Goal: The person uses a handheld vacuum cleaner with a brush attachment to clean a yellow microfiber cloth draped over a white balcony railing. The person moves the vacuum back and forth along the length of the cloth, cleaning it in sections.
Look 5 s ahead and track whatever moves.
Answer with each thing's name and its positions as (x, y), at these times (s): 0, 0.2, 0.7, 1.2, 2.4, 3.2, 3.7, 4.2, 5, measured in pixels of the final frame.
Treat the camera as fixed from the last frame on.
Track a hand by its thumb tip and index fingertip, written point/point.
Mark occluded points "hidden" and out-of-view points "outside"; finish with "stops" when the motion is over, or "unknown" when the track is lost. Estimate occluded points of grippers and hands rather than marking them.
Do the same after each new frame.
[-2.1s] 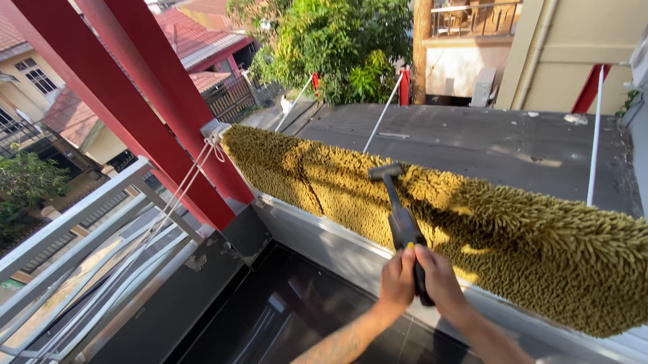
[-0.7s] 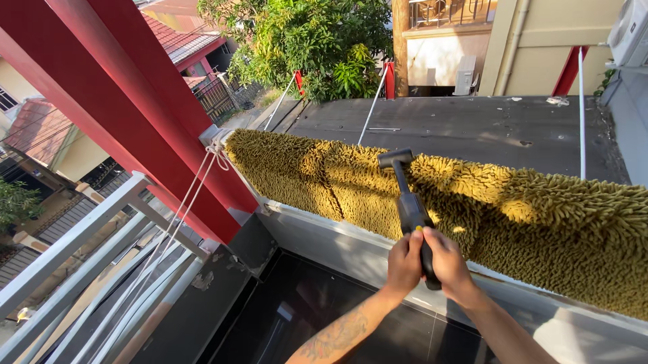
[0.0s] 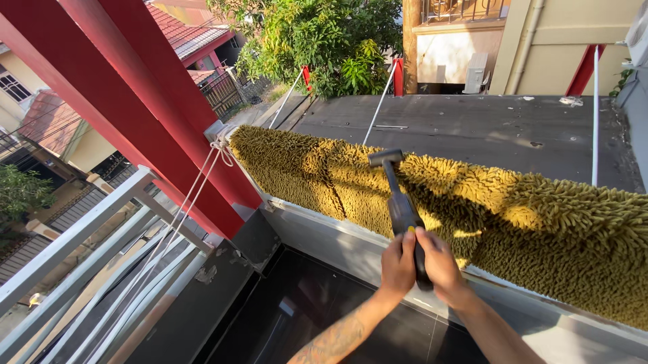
black handheld vacuum cleaner: (402, 210) (402, 219) (395, 211) (378, 205) (338, 188) (344, 187) (342, 186) (340, 182) (339, 193)
left hand: (409, 233)/(414, 243) (409, 242)/(417, 254) (401, 236)/(412, 244) (383, 227)/(396, 236) (336, 208)/(340, 214) (335, 206)/(342, 219) (333, 207)/(341, 219) (333, 203)/(340, 214) (328, 207)/(335, 220)
right hand: (422, 234)/(411, 241) (419, 238)/(407, 249) (413, 230)/(402, 239) (398, 220)/(390, 227) (357, 205)/(350, 213) (349, 209)/(344, 212) (347, 205)/(340, 209) (348, 203)/(341, 206) (343, 210)/(338, 209)

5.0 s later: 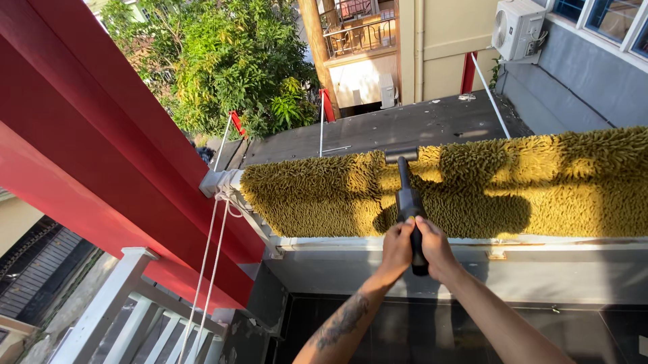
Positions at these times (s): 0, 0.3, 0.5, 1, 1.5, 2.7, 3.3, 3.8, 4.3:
black handheld vacuum cleaner: (409, 203) (409, 208) (410, 198) (410, 203) (410, 200) (415, 222) (424, 216) (435, 216) (432, 196)
left hand: (410, 220)/(416, 232) (410, 225)/(419, 235) (411, 213)/(418, 226) (409, 219)/(416, 232) (411, 215)/(416, 226) (418, 242)/(421, 250) (426, 235)/(427, 243) (439, 238)/(439, 249) (435, 212)/(439, 222)
right hand: (420, 219)/(410, 221) (419, 230)/(409, 234) (421, 214)/(409, 216) (417, 219)/(406, 224) (420, 211)/(407, 216) (428, 237)/(415, 243) (436, 236)/(424, 239) (449, 241)/(434, 244) (444, 211)/(432, 218)

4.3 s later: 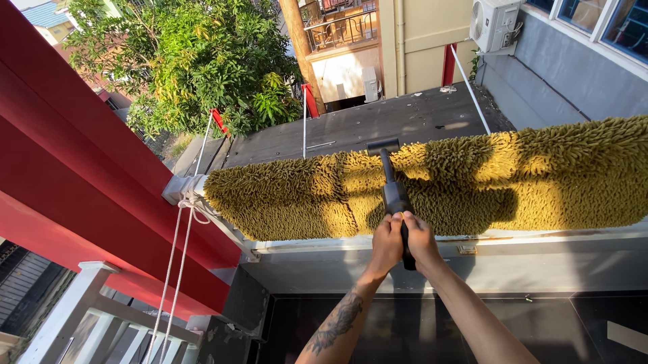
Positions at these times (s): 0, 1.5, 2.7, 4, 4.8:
black handheld vacuum cleaner: (396, 198) (423, 211) (449, 195) (458, 195) (466, 219)
left hand: (396, 215)/(402, 224) (428, 235)/(426, 246) (448, 216)/(453, 230) (461, 219)/(459, 230) (472, 249)/(469, 257)
right hand: (409, 212)/(398, 220) (439, 235)/(430, 243) (454, 215)/(439, 227) (472, 216)/(457, 226) (481, 248)/(465, 254)

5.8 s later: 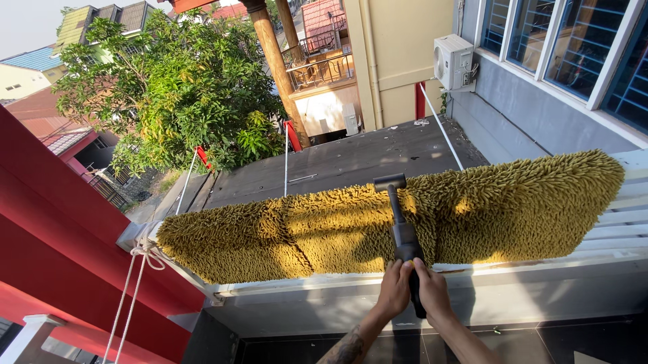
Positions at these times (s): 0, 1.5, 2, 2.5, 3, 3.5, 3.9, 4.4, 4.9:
black handheld vacuum cleaner: (405, 239) (439, 239) (458, 254) (454, 251) (439, 244) (426, 238) (411, 229) (401, 238) (392, 254)
left hand: (407, 263)/(409, 270) (445, 263)/(444, 268) (467, 285)/(468, 288) (463, 279)/(462, 284) (456, 279)/(453, 277) (437, 263)/(436, 269) (414, 246)/(416, 256) (404, 257)/(406, 265) (395, 278)/(396, 288)
right hand: (418, 261)/(408, 276) (453, 260)/(444, 277) (474, 277)/(466, 299) (474, 274)/(460, 290) (457, 268)/(445, 282) (442, 255)/(433, 274) (422, 243)/(414, 260) (410, 251)/(402, 267) (404, 272)/(398, 294)

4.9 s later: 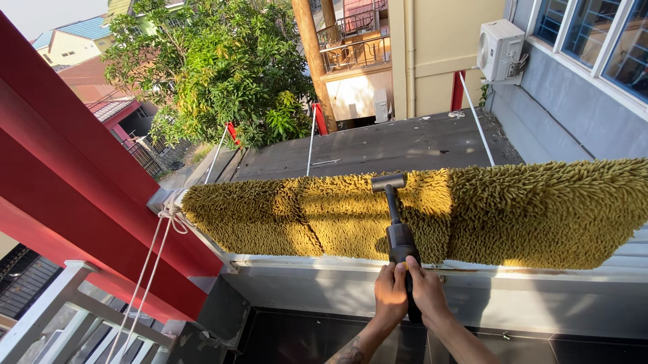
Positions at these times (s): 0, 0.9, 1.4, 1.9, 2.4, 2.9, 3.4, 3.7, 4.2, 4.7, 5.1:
black handheld vacuum cleaner: (400, 241) (375, 225) (361, 218) (351, 224) (348, 222) (349, 224) (343, 223) (340, 234) (325, 226) (319, 225) (313, 219)
left hand: (400, 263)/(401, 274) (375, 243)/(378, 255) (360, 235)/(364, 248) (347, 243)/(349, 254) (343, 239)/(347, 247) (345, 243)/(349, 253) (342, 241)/(347, 250) (338, 256)/(342, 267) (323, 245)/(326, 255) (314, 242)/(317, 250) (306, 238)/(311, 244)
right hand: (411, 259)/(402, 280) (386, 238)/(378, 256) (375, 231)/(365, 244) (359, 244)/(349, 251) (357, 239)/(349, 245) (358, 242)/(350, 251) (356, 240)/(347, 248) (354, 257)/(343, 265) (337, 243)/(328, 252) (329, 241)/(322, 250) (322, 235)/(314, 246)

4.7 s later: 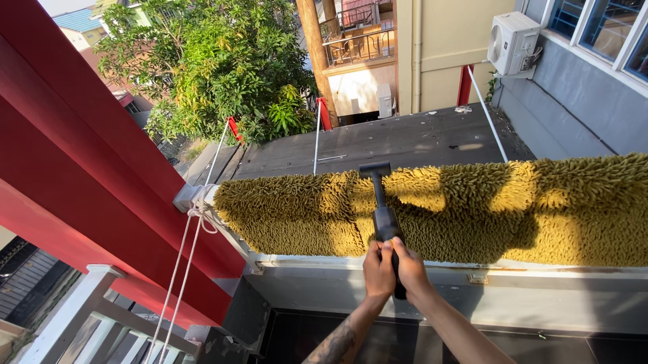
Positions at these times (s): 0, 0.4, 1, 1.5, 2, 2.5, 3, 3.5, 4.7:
black handheld vacuum cleaner: (386, 223) (380, 217) (366, 220) (356, 213) (349, 221) (332, 226) (321, 232) (318, 241) (300, 220)
left hand: (386, 242)/(388, 252) (378, 238)/(380, 245) (367, 239)/(369, 249) (357, 233)/(358, 241) (348, 240)/(351, 247) (330, 246)/(332, 255) (317, 251)/(319, 261) (314, 265)/(317, 274) (301, 237)/(305, 245)
right hand: (397, 241)/(386, 250) (390, 235)/(378, 246) (379, 237)/(366, 246) (370, 230)/(359, 241) (362, 237)/(350, 247) (346, 242)/(336, 253) (334, 247)/(323, 255) (330, 261)/(320, 269) (316, 232)/(307, 245)

